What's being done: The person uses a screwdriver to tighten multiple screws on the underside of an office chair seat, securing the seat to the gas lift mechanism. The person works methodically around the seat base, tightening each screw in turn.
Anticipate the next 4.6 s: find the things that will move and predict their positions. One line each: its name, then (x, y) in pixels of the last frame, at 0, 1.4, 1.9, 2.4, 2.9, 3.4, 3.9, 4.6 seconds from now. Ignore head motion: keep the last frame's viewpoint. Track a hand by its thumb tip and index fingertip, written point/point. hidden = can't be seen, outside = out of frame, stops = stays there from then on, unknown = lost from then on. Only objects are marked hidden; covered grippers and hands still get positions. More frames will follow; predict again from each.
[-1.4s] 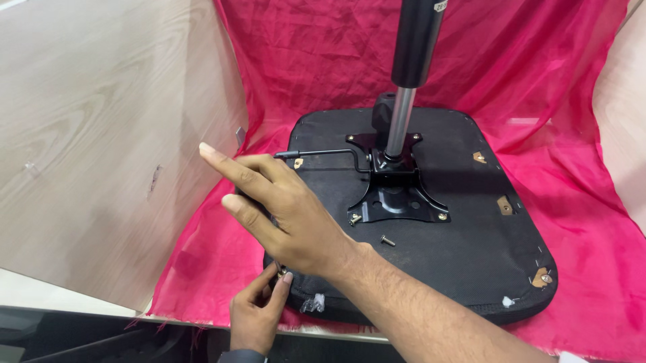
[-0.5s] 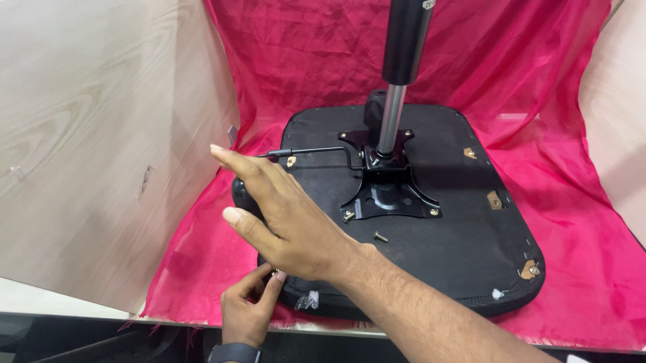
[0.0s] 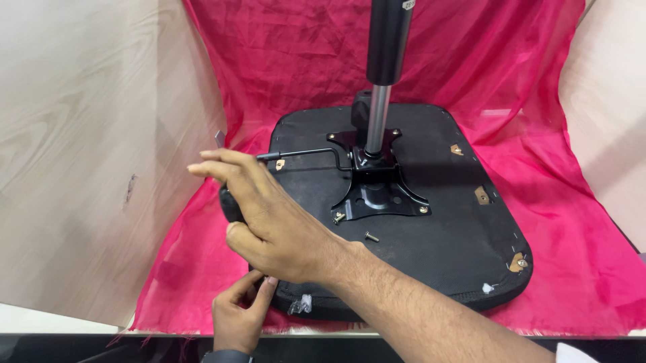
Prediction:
black-handled screwdriver: (237, 215) (225, 213) (237, 218) (239, 219) (251, 233) (251, 226) (239, 228) (235, 217)
right hand: (222, 213)/(205, 165) (192, 221)/(183, 170) (198, 199)/(203, 170) (200, 221)/(210, 163) (202, 240)/(207, 169) (223, 241)/(225, 193) (196, 244)/(203, 189) (200, 216)/(195, 163)

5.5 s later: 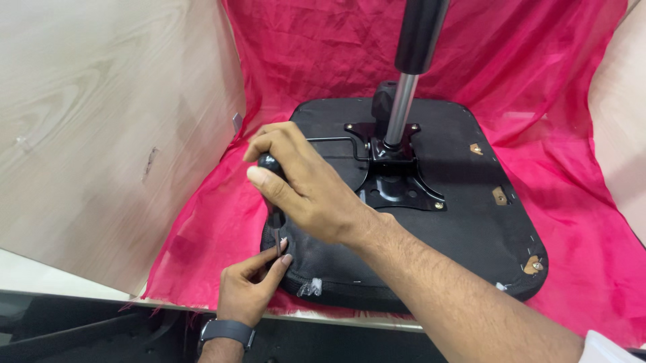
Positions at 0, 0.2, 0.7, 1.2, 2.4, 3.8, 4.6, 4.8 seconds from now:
black-handled screwdriver: (275, 204) (272, 203) (265, 206) (261, 204) (264, 211) (520, 203) (553, 156) (589, 135)
brass screw: (387, 227) (387, 227) (387, 227) (387, 227) (387, 227) hidden (493, 221) (504, 202)
left hand: (287, 261)/(282, 244) (283, 261)/(282, 245) (282, 262)/(280, 245) (282, 261)/(281, 242) (284, 264)/(277, 239) (410, 228)/(396, 228) (494, 213)/(480, 214) (501, 197)/(494, 189)
right hand: (245, 175)/(246, 152) (244, 200)/(248, 142) (225, 202)/(214, 149) (237, 204)/(223, 137) (222, 214)/(248, 168) (585, 169)/(580, 173) (608, 117)/(603, 109) (640, 96)/(641, 87)

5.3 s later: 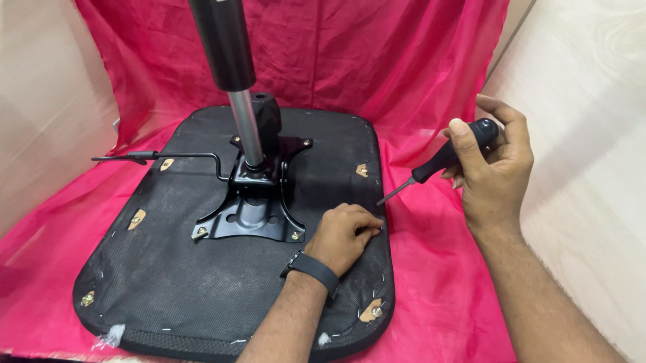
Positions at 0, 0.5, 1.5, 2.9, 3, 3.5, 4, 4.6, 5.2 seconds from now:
black-handled screwdriver: (439, 161) (428, 163) (402, 162) (396, 173) (397, 172) (396, 172) (397, 179) (393, 171) (398, 171)
brass screw: (361, 230) (373, 221) (373, 225) (373, 225) (375, 226) (373, 225) stops
left hand: (377, 229)/(383, 222) (382, 232)/(370, 225) (378, 230)/(374, 219) (372, 227)/(368, 223) (373, 229)/(370, 223) (374, 230)/(370, 222) stops
right hand: (456, 123)/(479, 101) (429, 131)/(441, 109) (394, 138)/(433, 75) (369, 149)/(398, 106) (368, 144)/(405, 108) (383, 143)/(406, 111) (377, 147)/(407, 120) (391, 145)/(427, 89) (380, 152)/(418, 101)

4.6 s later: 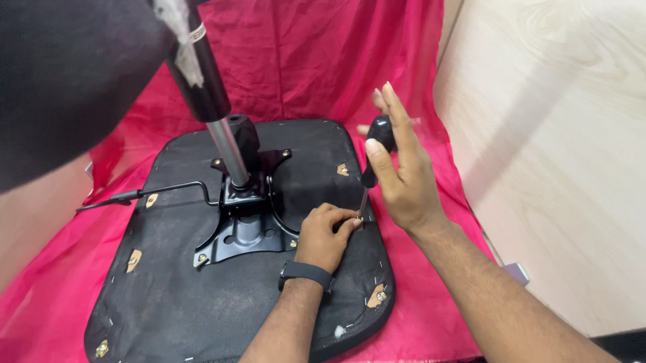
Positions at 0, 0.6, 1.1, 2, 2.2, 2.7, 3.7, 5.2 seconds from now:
black-handled screwdriver: (372, 167) (377, 167) (379, 177) (370, 175) (366, 181) (375, 174) (374, 183) (373, 175)
left hand: (358, 221)/(357, 214) (358, 223)/(357, 214) (358, 228)/(359, 216) (349, 235)/(355, 214) stops
right hand: (367, 144)/(390, 90) (357, 152)/(383, 101) (355, 159)/(380, 117) (355, 152)/(388, 107) (337, 160)/(367, 128) (353, 150)/(374, 113) (375, 154)/(380, 112) (366, 149)/(389, 90)

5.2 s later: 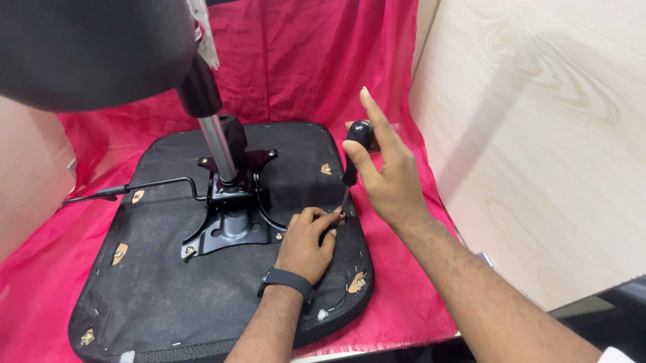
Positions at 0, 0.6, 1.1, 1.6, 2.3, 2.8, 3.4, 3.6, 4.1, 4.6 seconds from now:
right hand: (346, 144)/(366, 93) (335, 150)/(347, 117) (334, 145)/(348, 106) (338, 144)/(352, 100) (337, 157)/(350, 115) (334, 153)/(358, 119) (358, 145)/(364, 112) (337, 150)/(375, 98) (326, 158)/(360, 106) (335, 158)/(352, 119)

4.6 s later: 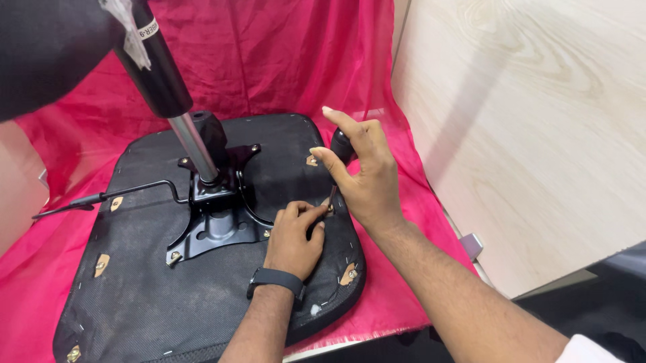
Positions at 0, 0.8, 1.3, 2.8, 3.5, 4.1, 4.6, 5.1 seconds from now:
black-handled screwdriver: (337, 167) (339, 164) (341, 164) (330, 165) (330, 162) (324, 167) stops
right hand: (316, 151)/(330, 108) (323, 147)/(354, 93) (327, 136)/(359, 88) (323, 124)/(335, 89) (309, 131)/(336, 100) (322, 133)/(333, 93) (318, 138)/(347, 90) (311, 145)/(347, 98)

